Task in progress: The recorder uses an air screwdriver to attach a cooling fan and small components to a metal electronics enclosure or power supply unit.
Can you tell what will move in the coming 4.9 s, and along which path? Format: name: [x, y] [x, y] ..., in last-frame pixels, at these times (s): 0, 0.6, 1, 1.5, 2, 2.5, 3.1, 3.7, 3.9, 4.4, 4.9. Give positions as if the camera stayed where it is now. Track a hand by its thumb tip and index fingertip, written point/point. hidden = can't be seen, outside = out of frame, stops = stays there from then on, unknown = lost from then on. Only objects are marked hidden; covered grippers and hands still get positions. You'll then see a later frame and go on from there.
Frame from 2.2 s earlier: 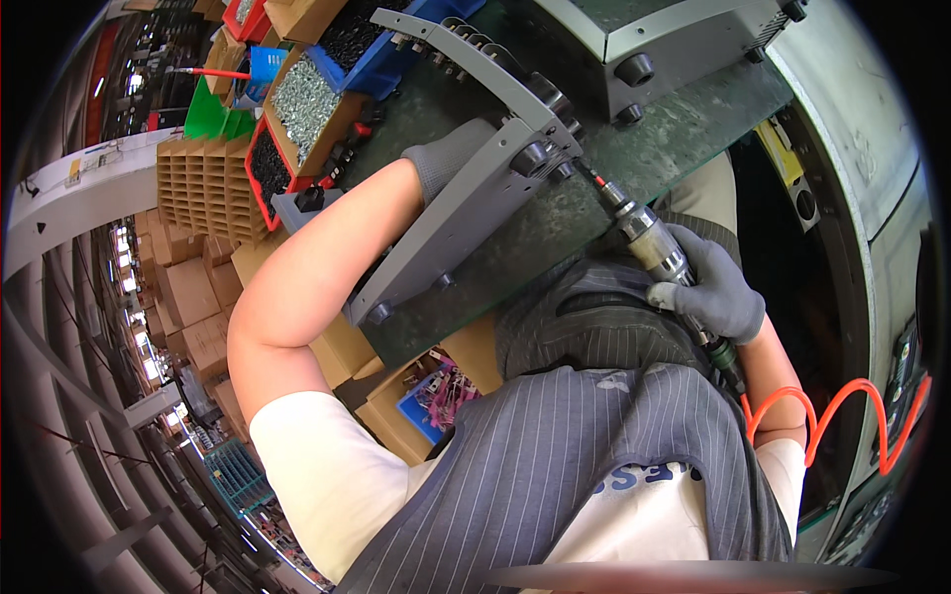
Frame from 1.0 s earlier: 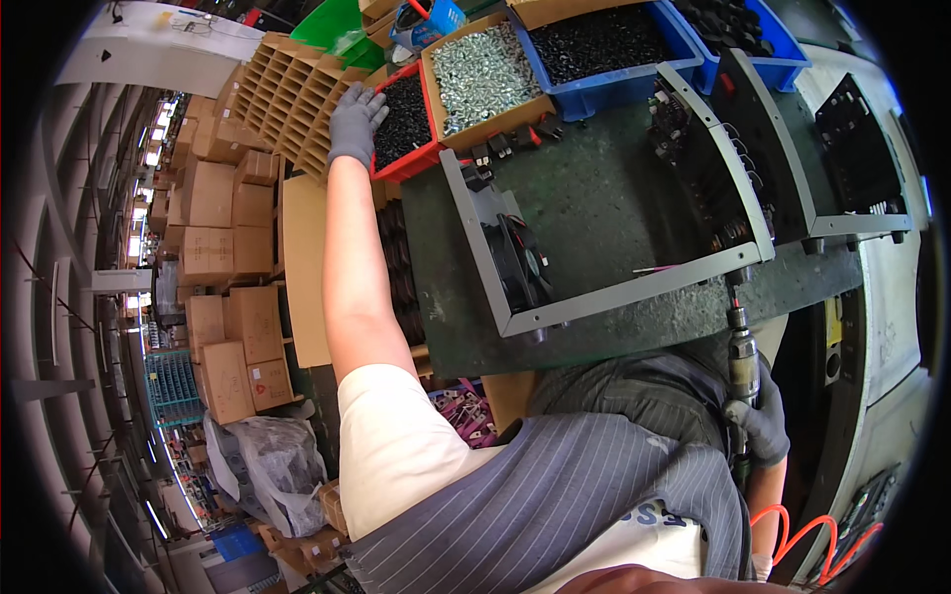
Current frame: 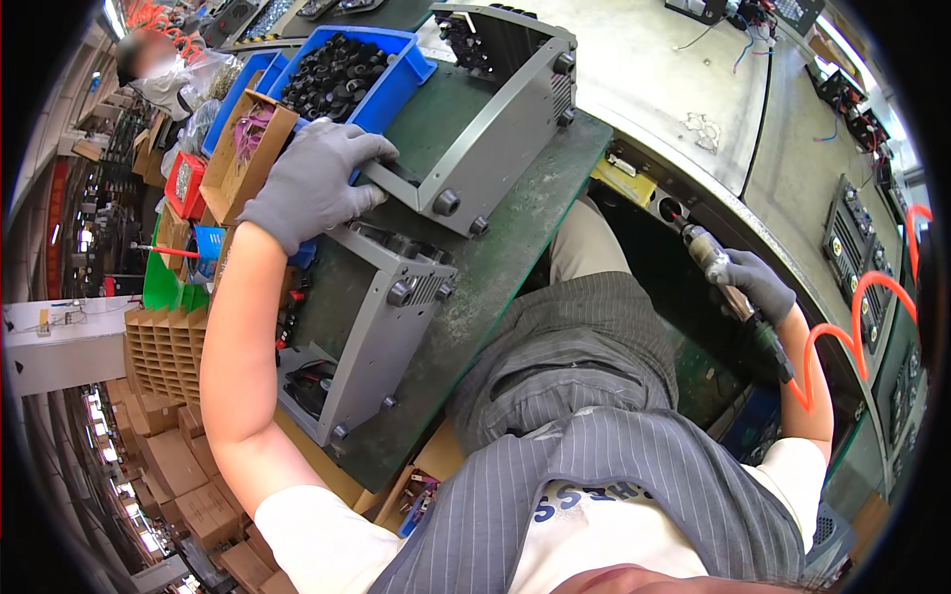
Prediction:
air screwdriver: [724, 278] [704, 238] [709, 206] stops
gray metal enclosure with fan: [369, 334] [369, 334] [369, 334] [369, 334] [371, 264] [401, 111] outside outside stops
gray metal enclosure with fan: [483, 126] [578, 64] [685, 44] [658, 24] [675, 33] [688, 25] stops
left hand: [368, 185]/[387, 146] outside outside [206, 314]/[210, 290] [193, 308]/[236, 295] [255, 110]/[265, 81] outside [476, 128]/[467, 107] [478, 128]/[471, 110] [480, 126]/[476, 108] [473, 128]/[471, 108]
right hand: [717, 274]/[712, 273] [707, 205]/[704, 188] [698, 115]/[705, 89] [684, 65]/[687, 58] [701, 79]/[708, 64] [744, 138]/[737, 126] [876, 359]/[877, 372] [877, 367]/[875, 392] [874, 361]/[870, 391] [867, 339]/[865, 359] [840, 284]/[837, 303]

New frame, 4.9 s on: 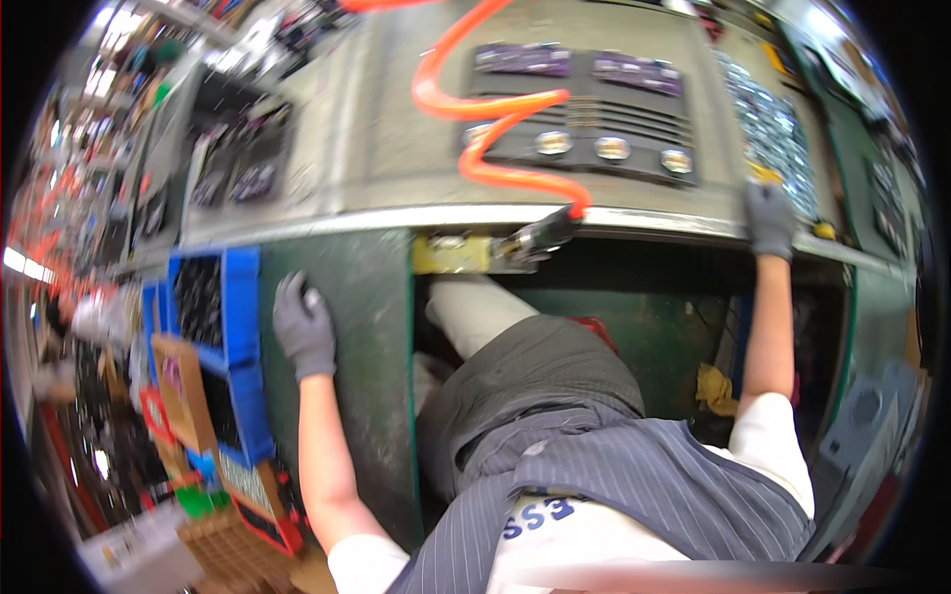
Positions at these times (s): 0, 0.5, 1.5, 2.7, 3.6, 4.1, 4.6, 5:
left hand: [312, 293]/[301, 275] [309, 300]/[301, 281] [311, 298]/[303, 282] [400, 188]/[392, 177] [497, 503]/[462, 477] [235, 433]/[230, 427] [184, 363]/[187, 374] [192, 353]/[189, 368]
right hand: [754, 179]/[763, 197] [737, 156]/[741, 164] [781, 156]/[778, 152] [554, 118]/[548, 102] [608, 69]/[583, 74] [610, 86]/[595, 72] stops

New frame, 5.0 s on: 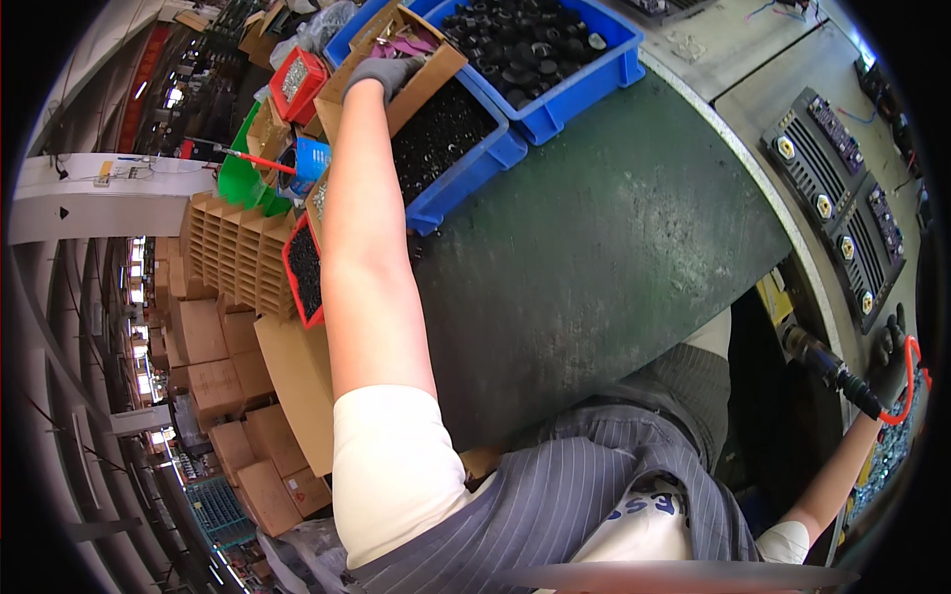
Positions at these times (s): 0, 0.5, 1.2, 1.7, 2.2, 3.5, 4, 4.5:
pink-sleeved metal strip: hidden [360, 81] [648, 258] [653, 245] [734, 221] hidden hidden [842, 166]
pink-sleeved metal strip: hidden [350, 93] [648, 236] stops
left hand: [427, 60]/[397, 69] [356, 67]/[353, 85] [648, 252]/[612, 225] [629, 273]/[617, 263] [709, 213]/[696, 199] [861, 179]/[843, 157] [856, 172]/[837, 154] [678, 189]/[666, 159]
right hand: [898, 329]/[900, 307] [902, 327]/[902, 305] [901, 318]/[895, 301] [903, 321]/[897, 302] [885, 287]/[888, 257] [829, 202]/[829, 189] [832, 187]/[839, 179] [829, 195]/[833, 186]

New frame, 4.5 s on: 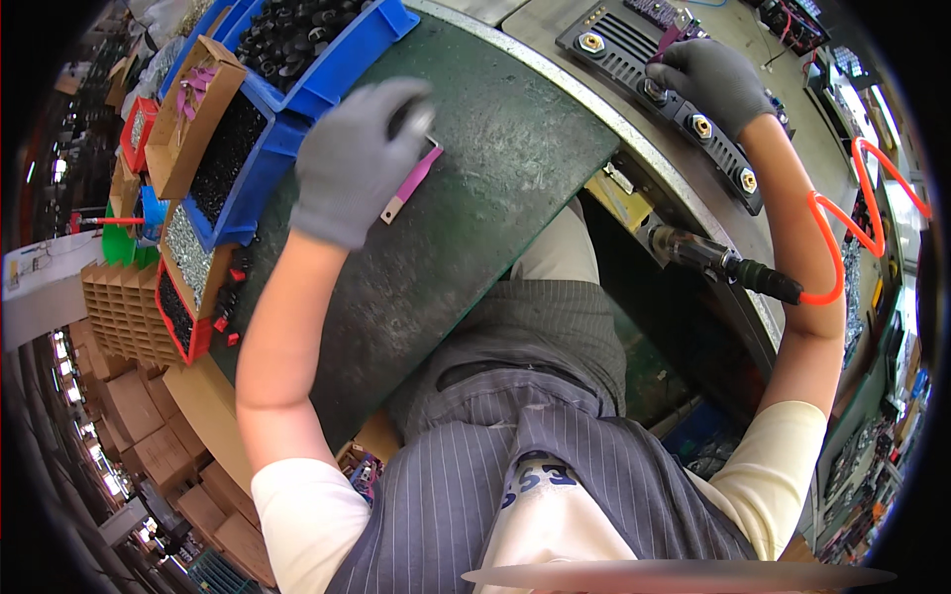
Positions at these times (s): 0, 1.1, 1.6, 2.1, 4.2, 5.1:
pink-sleeved metal strip: [415, 177] [753, 174] hidden hidden [762, 154] [767, 158]
left hand: [432, 115]/[419, 91] [766, 143]/[769, 131] [780, 151]/[783, 142] [795, 157]/[795, 144] [538, 105]/[541, 90] [547, 118]/[537, 91]
right hand: [662, 76]/[670, 68] [802, 221]/[801, 193] [767, 191]/[761, 174] [756, 186]/[760, 177] [763, 172]/[756, 157] [800, 247]/[800, 257]

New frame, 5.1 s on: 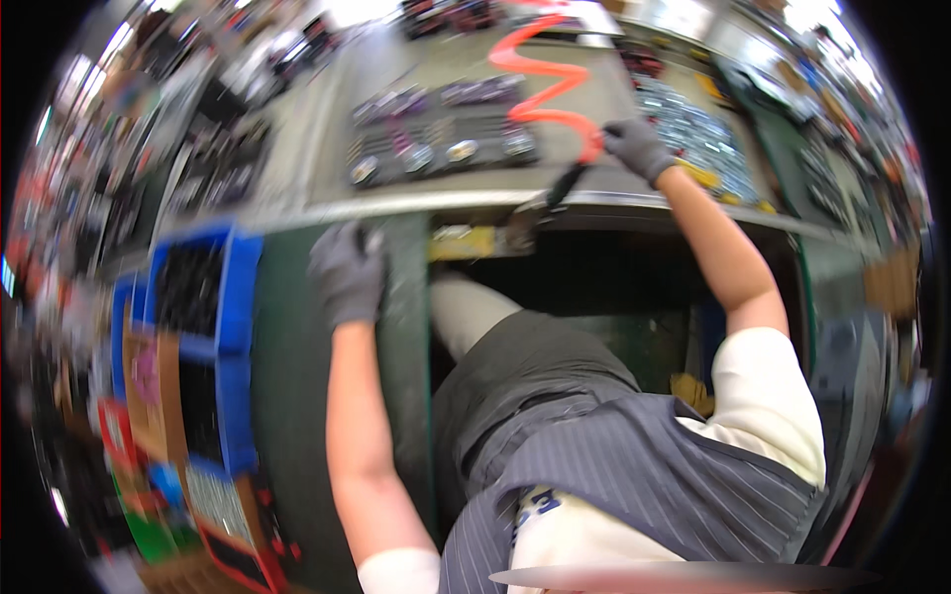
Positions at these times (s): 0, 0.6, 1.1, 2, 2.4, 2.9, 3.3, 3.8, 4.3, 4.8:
bare gray metal chassis: hidden [843, 339] [837, 339] [819, 264] [733, 216] [403, 402] [314, 513] [359, 415] [368, 398] [380, 393]
bare gray metal chassis: hidden hidden hidden [824, 258] [713, 208] [411, 398] [389, 340] [357, 301] [352, 310] [323, 331]
left hand: [376, 237]/[358, 226] [415, 241]/[390, 184] [400, 245]/[383, 189] [414, 243]/[390, 185] [434, 241]/[408, 198] [343, 440]/[334, 407] [268, 562]/[243, 540] [388, 463]/[383, 433] [459, 447]/[406, 419] [462, 449]/[415, 417]
right hand: [597, 137]/[609, 141] [853, 314]/[860, 306] [862, 314]/[867, 317] [835, 252]/[845, 247] [810, 318]/[828, 259] [604, 383]/[532, 349] [464, 280]/[445, 286] [421, 238]/[416, 218] [383, 266]/[375, 236] [215, 319]/[184, 301]

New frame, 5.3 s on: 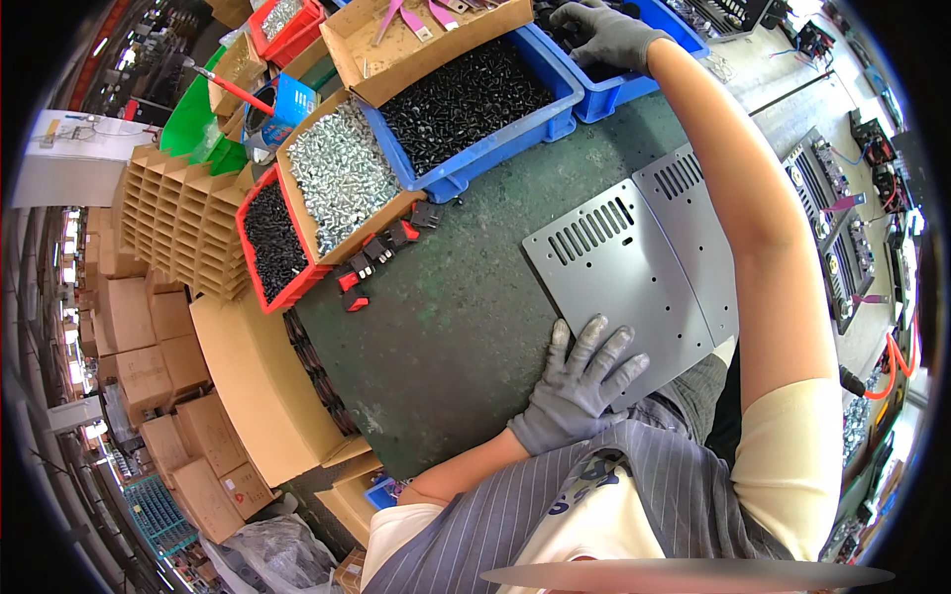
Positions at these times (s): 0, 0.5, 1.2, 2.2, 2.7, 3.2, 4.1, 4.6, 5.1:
air screwdriver: [851, 383] [851, 383] [851, 383] [851, 383] [851, 383] [851, 383] [851, 383] [851, 383] [813, 342]
handful of black rubber feet: [572, 30] [568, 38] [583, 10] [658, 245] [667, 252] [649, 251] stops
right hand: [584, 74]/[554, 15] [586, 56]/[568, 37] [587, 30]/[574, 6] [689, 292]/[708, 218] [699, 308]/[724, 255] [703, 299]/[713, 274] [710, 94]/[698, 47] [754, 358]/[738, 347] [800, 354]/[804, 332]

